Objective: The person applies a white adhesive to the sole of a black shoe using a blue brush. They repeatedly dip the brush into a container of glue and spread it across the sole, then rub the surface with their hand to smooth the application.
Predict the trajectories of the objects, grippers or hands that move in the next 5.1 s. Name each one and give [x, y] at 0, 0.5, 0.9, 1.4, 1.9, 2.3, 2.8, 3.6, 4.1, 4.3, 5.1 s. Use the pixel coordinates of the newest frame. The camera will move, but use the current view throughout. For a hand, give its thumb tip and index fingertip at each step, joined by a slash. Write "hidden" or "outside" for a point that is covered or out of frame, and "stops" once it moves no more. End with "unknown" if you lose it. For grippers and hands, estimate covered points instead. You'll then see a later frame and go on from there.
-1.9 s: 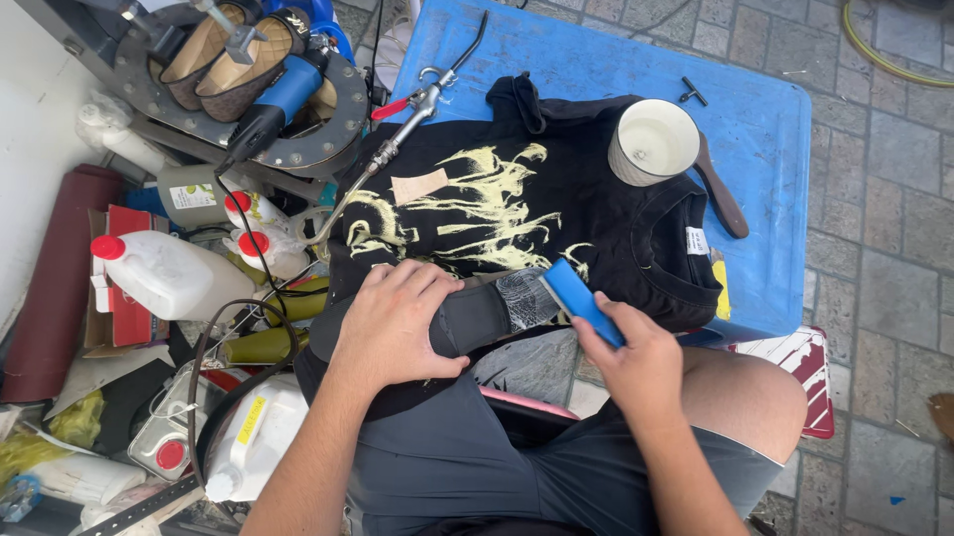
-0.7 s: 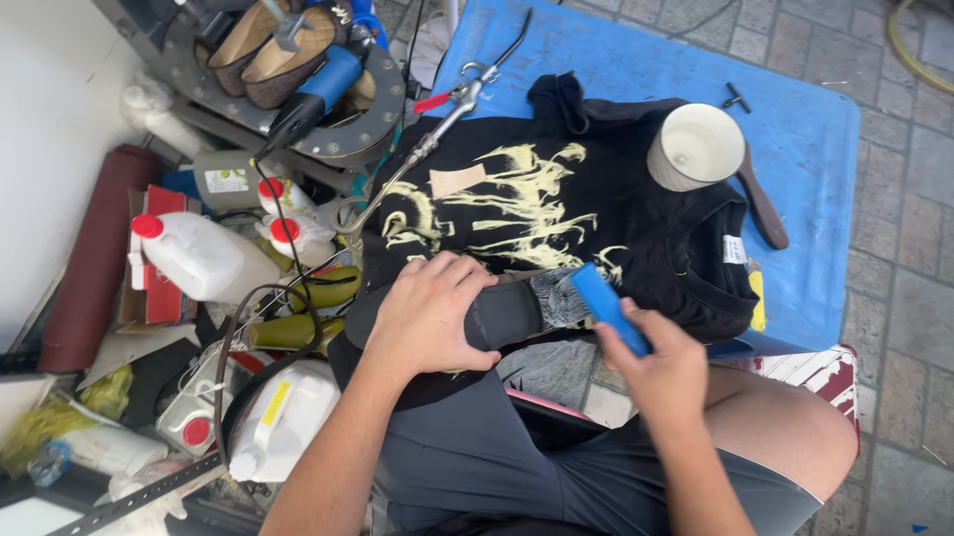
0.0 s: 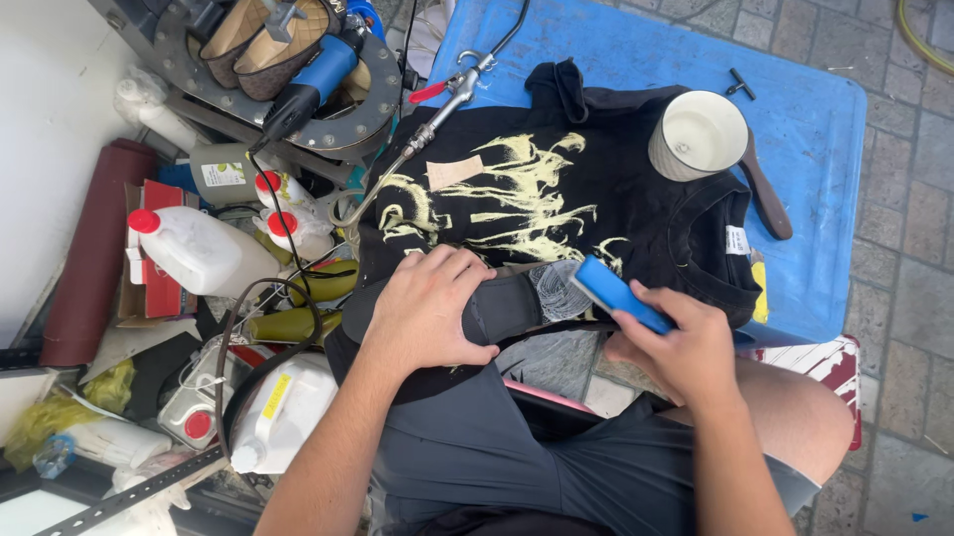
blue scrub brush: [620, 296] [601, 290] [581, 298] [609, 301] [611, 306] [592, 328] [626, 323] [586, 343] [612, 308] [601, 337] [622, 311]
right hand: [607, 326]/[624, 301] [605, 315]/[628, 287] [588, 320]/[607, 290] [590, 325]/[609, 291] [602, 337]/[620, 311] [595, 349]/[612, 318] [608, 348]/[624, 317] [599, 358]/[612, 320] [601, 341]/[616, 308] [602, 352]/[616, 320] [607, 329]/[624, 304]

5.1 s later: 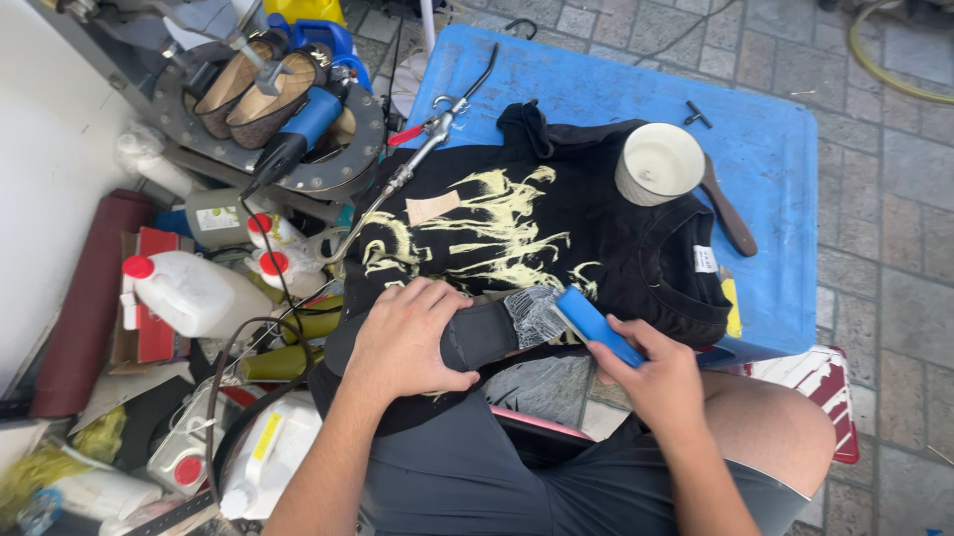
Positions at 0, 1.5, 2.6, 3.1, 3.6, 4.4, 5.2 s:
blue scrub brush: [598, 328] [595, 320] [571, 310] [650, 274] [648, 242] stops
right hand: [585, 346]/[599, 321] [578, 349]/[602, 326] [564, 333]/[584, 308] [648, 301]/[661, 283] [712, 257]/[728, 247] [617, 405]/[639, 378] [536, 311]/[542, 277]

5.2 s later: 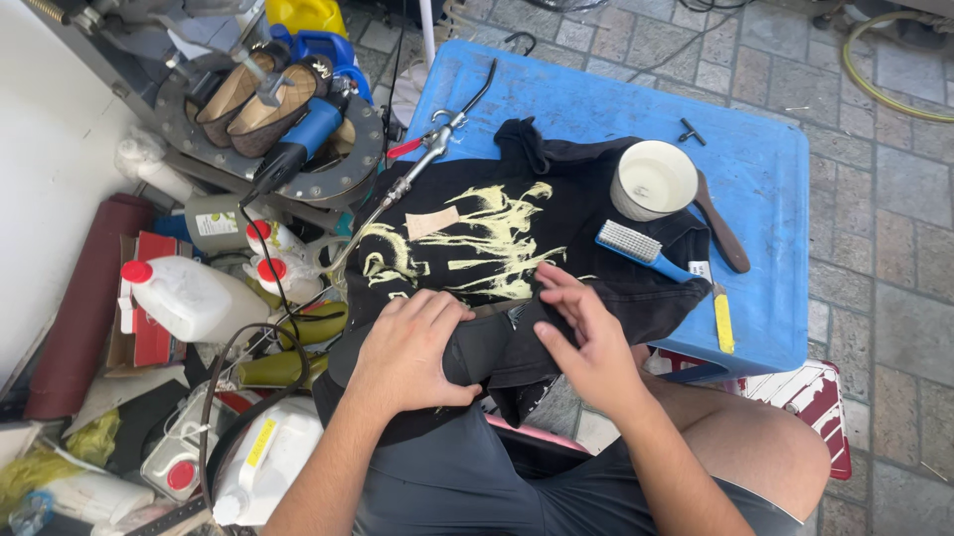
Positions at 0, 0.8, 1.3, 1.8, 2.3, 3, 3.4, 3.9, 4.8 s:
brown suede boot with black sole: [453, 348] [460, 352] [454, 350] [453, 349] [463, 366] [500, 334] [527, 330] [512, 307] [515, 306]
left hand: [471, 388]/[465, 319] [473, 392]/[472, 320] [471, 395]/[470, 320] [469, 394]/[467, 320] [470, 413]/[479, 336] [471, 274]/[480, 260] [501, 263]/[515, 247] [477, 329]/[467, 291] [496, 331]/[467, 281]
right hand: [538, 324]/[545, 290] [559, 398]/[539, 357] [562, 377]/[546, 336] [550, 358]/[543, 314] [544, 408]/[564, 324] [525, 421]/[552, 337] [530, 367]/[531, 314] [516, 343]/[516, 298] [523, 338]/[516, 307]

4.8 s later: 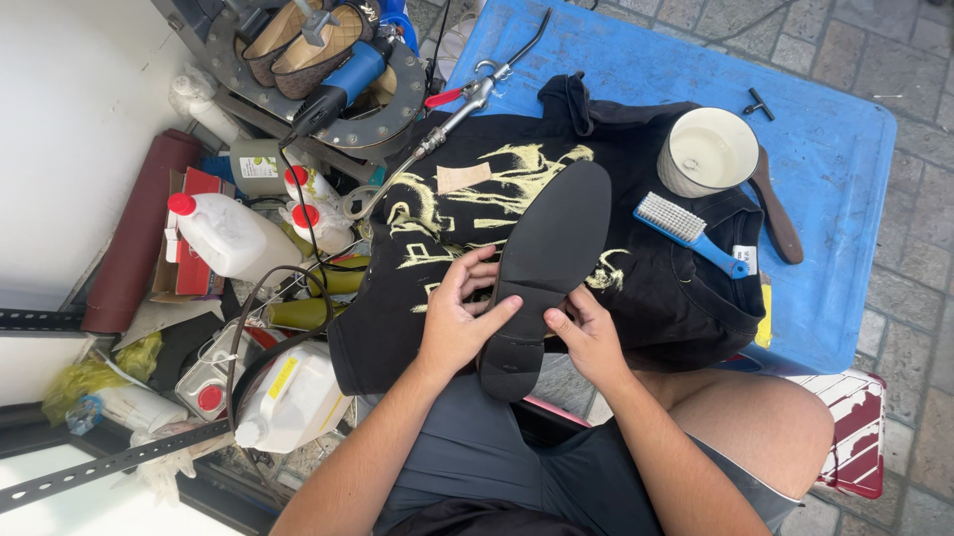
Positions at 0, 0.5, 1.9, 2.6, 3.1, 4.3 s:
brown suede boot with black sole: [543, 280] [533, 292] [543, 306] [551, 329] [526, 312] [573, 222]
left hand: [519, 303]/[495, 249] [510, 279]/[502, 236] [527, 320]/[503, 252] [560, 278]/[540, 253] [442, 206]/[474, 205] [508, 180]/[486, 140]
right hand: [548, 313]/[544, 281] [552, 310]/[538, 298] [586, 314]/[605, 262] [569, 353]/[600, 285] [631, 332]/[638, 274] [695, 311]/[696, 261]

